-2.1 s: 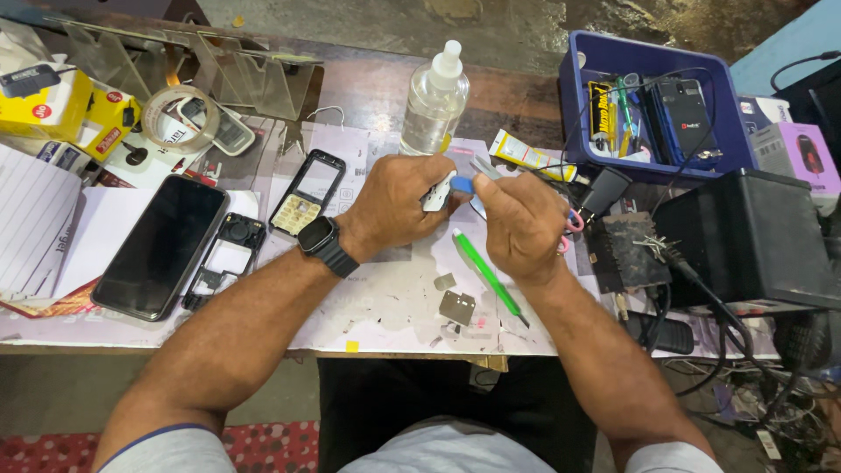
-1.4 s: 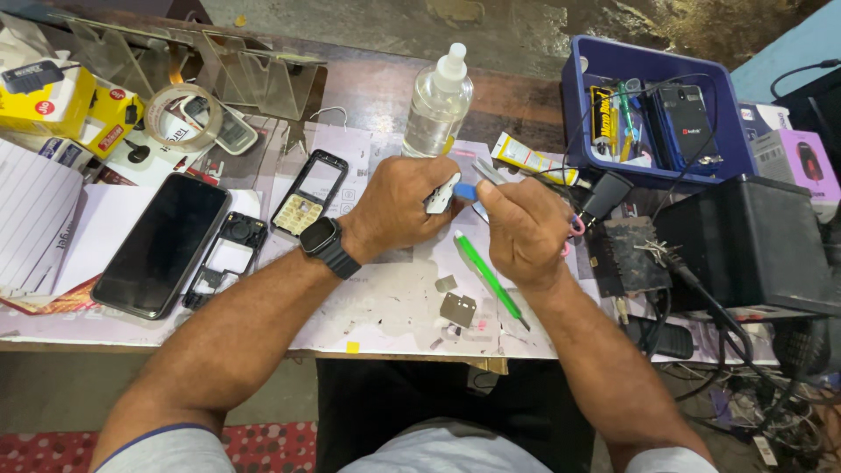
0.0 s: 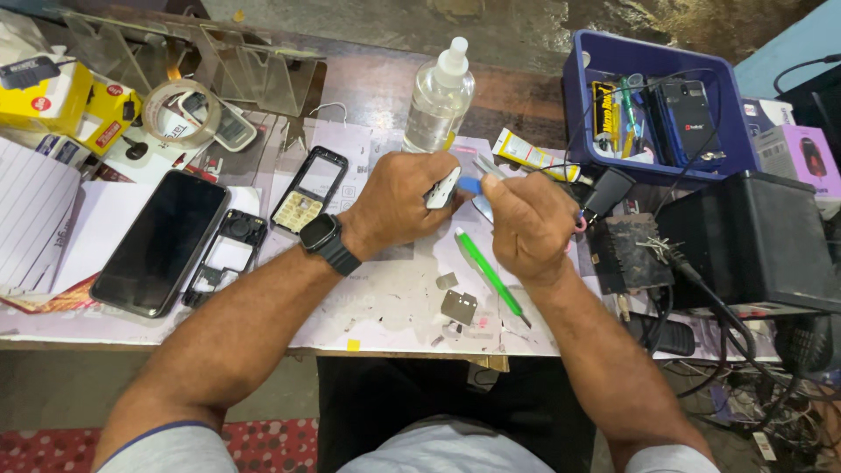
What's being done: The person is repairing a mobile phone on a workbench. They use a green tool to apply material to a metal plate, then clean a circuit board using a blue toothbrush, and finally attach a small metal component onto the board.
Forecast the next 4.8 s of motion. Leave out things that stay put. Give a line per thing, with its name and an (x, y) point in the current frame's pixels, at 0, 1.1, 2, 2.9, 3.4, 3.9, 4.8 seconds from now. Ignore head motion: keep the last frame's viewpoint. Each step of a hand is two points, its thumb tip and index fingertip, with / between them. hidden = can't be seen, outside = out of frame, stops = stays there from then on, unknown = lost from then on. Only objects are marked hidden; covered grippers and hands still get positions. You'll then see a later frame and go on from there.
phone circuit board: (443, 189) (445, 190) (443, 189) (445, 188) (455, 204) (452, 207) (452, 211)
blue toothbrush: (472, 187) (471, 190) (479, 177) (473, 189) (509, 208) (490, 214) (488, 216)
left hand: (470, 193)/(449, 182) (468, 195)/(450, 181) (474, 195)/(449, 181) (475, 195)/(459, 179) (493, 210)/(460, 197) (487, 216)/(460, 203) (485, 219)/(457, 207)
right hand: (490, 191)/(485, 181) (489, 193)/(480, 183) (497, 183)/(493, 174) (494, 189)/(491, 179) (524, 208)/(520, 203) (514, 215)/(509, 209) (501, 217)/(500, 215)

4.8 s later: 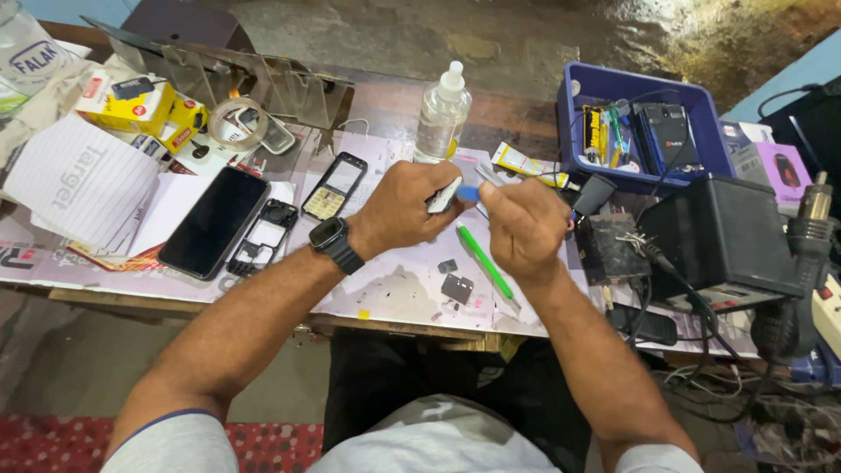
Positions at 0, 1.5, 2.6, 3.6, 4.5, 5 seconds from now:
phone circuit board: (444, 196) (438, 198) (459, 187) (403, 187) (404, 201) (406, 195)
blue toothbrush: (470, 194) (461, 200) (514, 203) (443, 200) (449, 216) (451, 202)
left hand: (472, 203)/(448, 193) (462, 206)/(446, 190) (443, 216)/(435, 121) (343, 141)/(442, 141) (391, 145)/(422, 170) (368, 143)/(421, 152)
right hand: (483, 198)/(479, 191) (477, 198)/(469, 191) (488, 191)/(498, 175) (465, 204)/(462, 195) (437, 218)/(440, 202) (434, 219)/(441, 198)

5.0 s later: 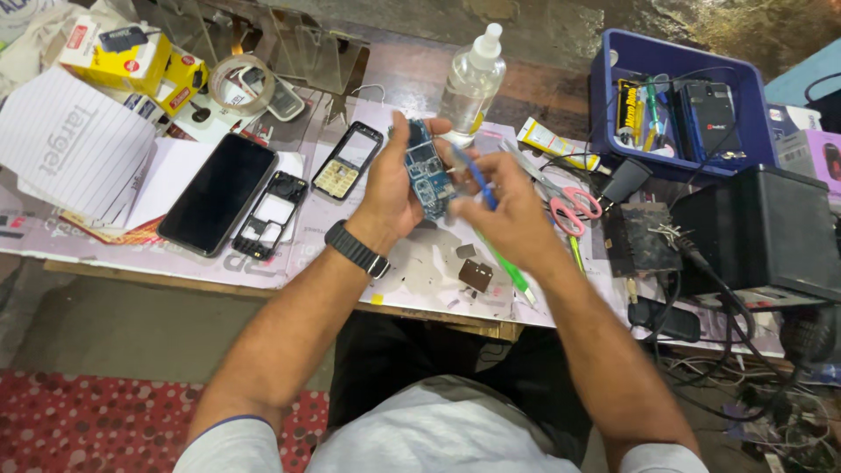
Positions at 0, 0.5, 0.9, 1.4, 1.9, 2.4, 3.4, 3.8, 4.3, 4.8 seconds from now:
phone circuit board: (428, 169) (418, 166) (419, 170) (422, 182) (424, 189) (423, 188) (420, 190) (414, 198) (412, 200) (405, 193)
blue toothbrush: (480, 181) (424, 175) (450, 147) (453, 135) (461, 145) (459, 148) (450, 149) (432, 173) (449, 159) (447, 179)
left hand: (390, 109)/(447, 121) (361, 107)/(458, 118) (366, 104)/(457, 121) (379, 116)/(464, 144) (379, 116)/(474, 145) (380, 112)/(476, 142) (377, 109)/(475, 144) (370, 106)/(472, 142) (376, 106)/(470, 143) (364, 100)/(464, 132)
right hand: (460, 199)/(469, 176) (444, 196)/(448, 178) (471, 166)/(472, 151) (477, 153)/(472, 136) (488, 159)/(485, 140) (490, 165)/(479, 143) (483, 173)/(466, 150) (474, 191)/(453, 172) (476, 184)/(467, 154) (476, 210)/(464, 182)

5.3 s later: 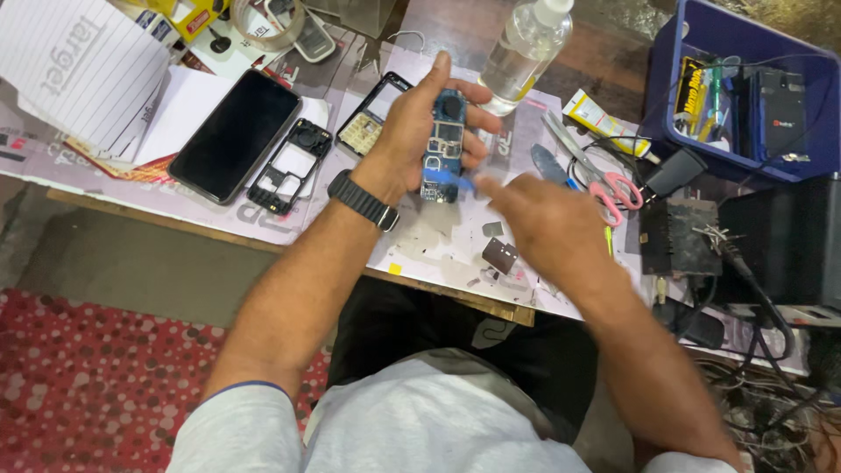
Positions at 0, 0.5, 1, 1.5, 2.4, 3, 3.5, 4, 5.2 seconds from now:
phone circuit board: (443, 146) (441, 144) (444, 136) (432, 112) (430, 100) (429, 97) (432, 106) (427, 103) (447, 123)
blue toothbrush: (459, 181) (451, 172) (467, 136) (475, 124) (449, 137) (450, 144) (479, 184) (458, 185) (466, 181)
left hand: (437, 53)/(484, 96) (414, 48)/(488, 97) (393, 46)/(487, 72) (385, 37)/(465, 37) (383, 35)/(465, 31) (372, 32)/(446, 13) (382, 37)/(455, 24) (376, 33)/(454, 24) (414, 44)/(503, 61)
right hand: (494, 212)/(482, 184) (488, 198)/(478, 171) (489, 171)/(488, 143) (481, 166)/(485, 135) (475, 168)/(481, 192) (471, 177)/(470, 198) (504, 208)/(506, 214) (484, 207)/(493, 211) (499, 198)/(503, 205)

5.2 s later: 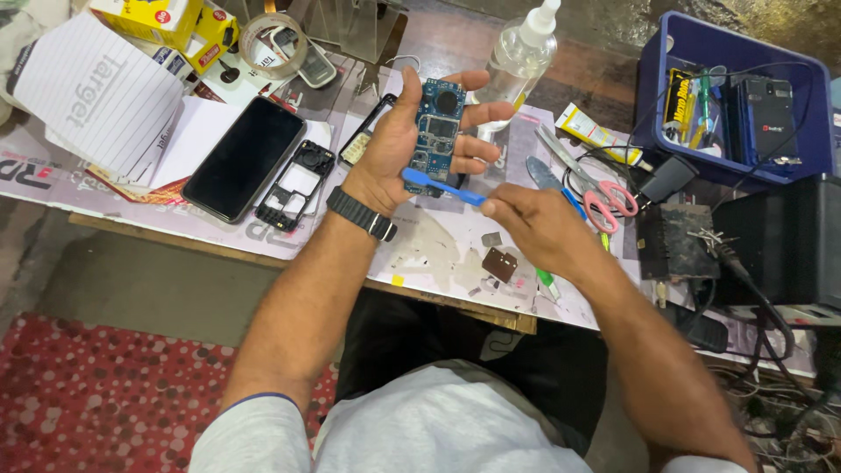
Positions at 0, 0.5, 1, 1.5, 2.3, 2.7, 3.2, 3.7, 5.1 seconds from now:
blue toothbrush: (456, 192) (484, 200) (476, 185) (480, 168) (457, 179) (475, 171) (469, 177) (465, 181) (469, 173)
left hand: (400, 64)/(485, 77) (392, 59)/(477, 69) (395, 62)/(477, 72) (397, 60)/(479, 65) (392, 57)/(472, 54) (399, 60)/(475, 63) (408, 59)/(476, 59) (417, 62)/(482, 66) (388, 56)/(488, 74)
right hand: (488, 207)/(493, 214) (509, 208)/(518, 199) (504, 199)/(509, 199) (501, 189)/(511, 196) (484, 198)/(487, 207) (499, 186)/(512, 194) (505, 186)/(515, 191) (503, 189)/(509, 193) (500, 181)/(517, 182)

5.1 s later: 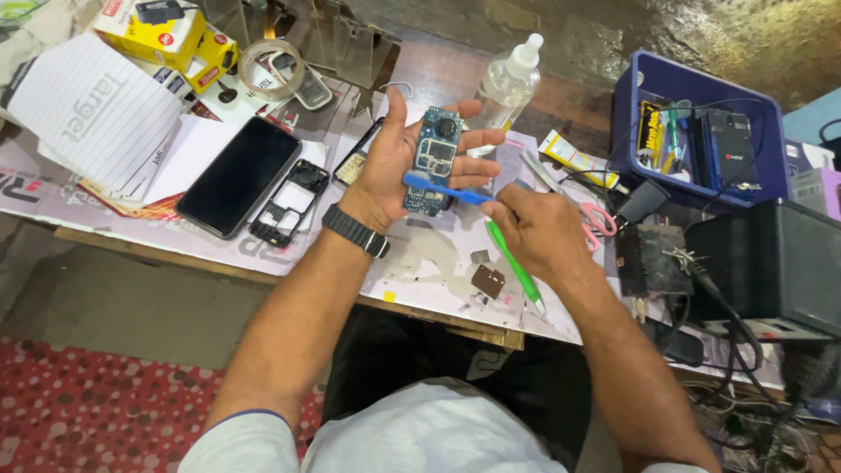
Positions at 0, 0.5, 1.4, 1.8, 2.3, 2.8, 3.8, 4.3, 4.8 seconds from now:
blue toothbrush: (460, 194) (474, 170) (469, 181) (478, 176) (477, 178) (511, 154) (486, 156) (495, 159) (494, 181)
left hand: (386, 87)/(477, 105) (391, 88)/(477, 104) (378, 89)/(464, 94) (380, 92)/(472, 95) (380, 93)/(474, 100) (392, 93)/(484, 105) (389, 96)/(485, 113) (389, 95)/(487, 117) (389, 95)/(476, 117)
right hand: (489, 202)/(505, 204) (499, 187)/(518, 199) (498, 199)/(513, 214) (500, 198)/(516, 214) (500, 195)/(513, 211) (530, 178)/(541, 187) (511, 177)/(522, 196) (523, 181)/(534, 199) (517, 198)/(533, 205)

